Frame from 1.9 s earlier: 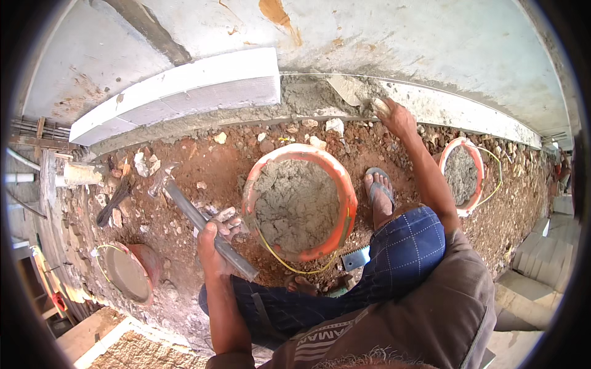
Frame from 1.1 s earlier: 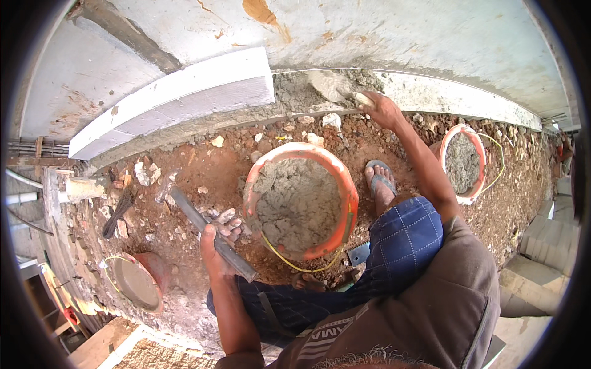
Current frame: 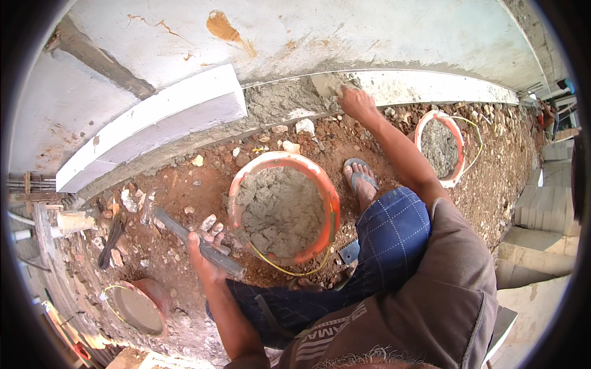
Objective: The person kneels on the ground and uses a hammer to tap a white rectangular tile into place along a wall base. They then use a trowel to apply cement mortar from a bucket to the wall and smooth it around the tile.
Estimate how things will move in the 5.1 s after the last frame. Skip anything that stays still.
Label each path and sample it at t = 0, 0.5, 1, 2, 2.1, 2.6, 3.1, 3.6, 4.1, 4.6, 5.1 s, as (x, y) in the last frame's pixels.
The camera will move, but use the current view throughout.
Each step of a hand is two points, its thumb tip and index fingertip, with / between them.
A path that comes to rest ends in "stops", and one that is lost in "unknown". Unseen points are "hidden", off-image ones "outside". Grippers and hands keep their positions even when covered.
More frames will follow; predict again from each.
hammer with gray metal handle: (187, 237) (189, 233) (194, 227) (191, 244) (190, 244) (194, 229) (191, 235) (183, 251) (188, 247) (186, 249) (190, 219)
pointed mortar trowel: (332, 89) (352, 99) (354, 96) (324, 118) (321, 118) (303, 124) (276, 117) (323, 110) (315, 119) (345, 112) (259, 161)
left hand: (189, 234)/(206, 238) (189, 228)/(206, 233) (191, 224)/(207, 229) (189, 240)/(206, 244) (191, 238)/(207, 242) (193, 224)/(209, 231) (191, 230)/(207, 236) (183, 245)/(200, 249) (184, 242)/(203, 248) (189, 242)/(201, 238) (196, 215)/(204, 202)
right hand: (344, 96)/(347, 93) (369, 113)/(374, 104) (357, 106)/(361, 105) (326, 135)/(331, 138) (322, 139)/(328, 142) (315, 135)/(319, 119) (289, 121)/(296, 113) (337, 116)/(339, 110) (348, 129)/(339, 116) (370, 124)/(365, 112) (286, 166)/(282, 161)

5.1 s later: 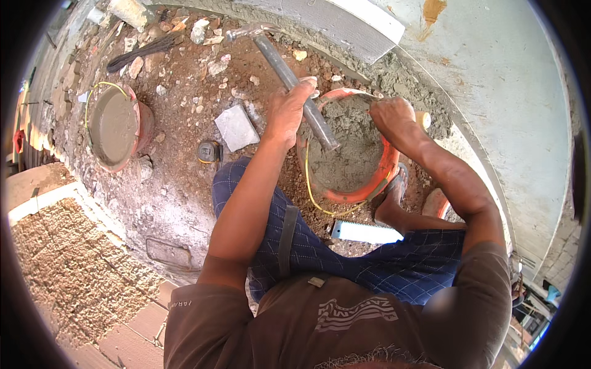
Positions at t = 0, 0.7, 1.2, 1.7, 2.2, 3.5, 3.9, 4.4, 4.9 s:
hammer with gray metal handle: (289, 79) (269, 65) (277, 58) (281, 63) (268, 68) (228, 89) (235, 72) (242, 70) (241, 68)
pointed mortar trowel: (371, 99) (379, 144) (361, 169) (378, 144) (453, 148) (441, 148) (484, 187) (456, 228) (445, 234)
left hand: (309, 80)/(311, 81) (287, 61)/(288, 66) (292, 53)/(296, 58) (299, 56)/(299, 56) (279, 67)/(277, 66) (247, 91)/(228, 89) (249, 60)/(244, 63) (257, 54)/(255, 58) (254, 54)/(254, 57)
right hand: (388, 121)/(385, 115) (399, 155)/(396, 149) (359, 171)/(365, 172) (400, 159)/(396, 162) (459, 156)/(460, 155) (435, 149)/(434, 154) (491, 206)/(488, 206) (457, 241)/(454, 242) (446, 236)/(439, 241)

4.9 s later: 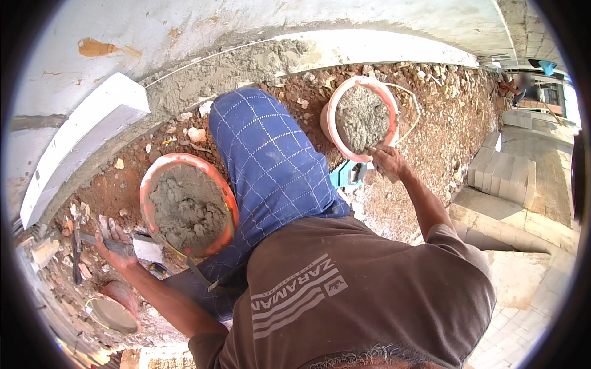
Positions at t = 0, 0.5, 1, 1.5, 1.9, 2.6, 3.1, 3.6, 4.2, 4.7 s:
hammer with gray metal handle: (103, 244) (101, 240) (102, 230) (105, 249) (108, 246) (110, 250) (102, 245) (100, 242) stops
pointed mortar trowel: (371, 148) (339, 49) (323, 54) (281, 62) (247, 69) (292, 67) (366, 133) (375, 144) (323, 53) (334, 49)
left hand: (96, 235)/(101, 223) (99, 233)/(103, 225) (99, 226)/(100, 214) (99, 241)/(103, 227) (101, 243)/(104, 231) (100, 247)/(102, 236) (95, 238)/(99, 226) (95, 234)/(99, 222) (98, 232)/(100, 219) (98, 229)/(101, 216)
right hand: (373, 150)/(372, 158) (359, 58)/(359, 57) (323, 61)/(315, 65) (293, 59)/(290, 72) (249, 80)/(249, 84) (301, 68)/(310, 66) (373, 137)/(379, 137) (383, 143)/(375, 148) (330, 53)/(320, 56) (337, 56)/(338, 60)

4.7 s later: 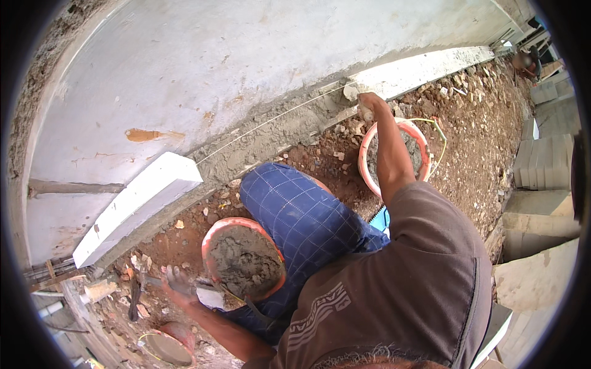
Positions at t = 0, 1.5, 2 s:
pointed mortar trowel: (356, 94) (206, 239) (236, 224)
left hand: (162, 276)/(164, 266) (145, 289)/(146, 279) (148, 292)/(149, 282)
right hand: (360, 100)/(362, 104) (214, 228)/(214, 224) (258, 227)/(252, 218)

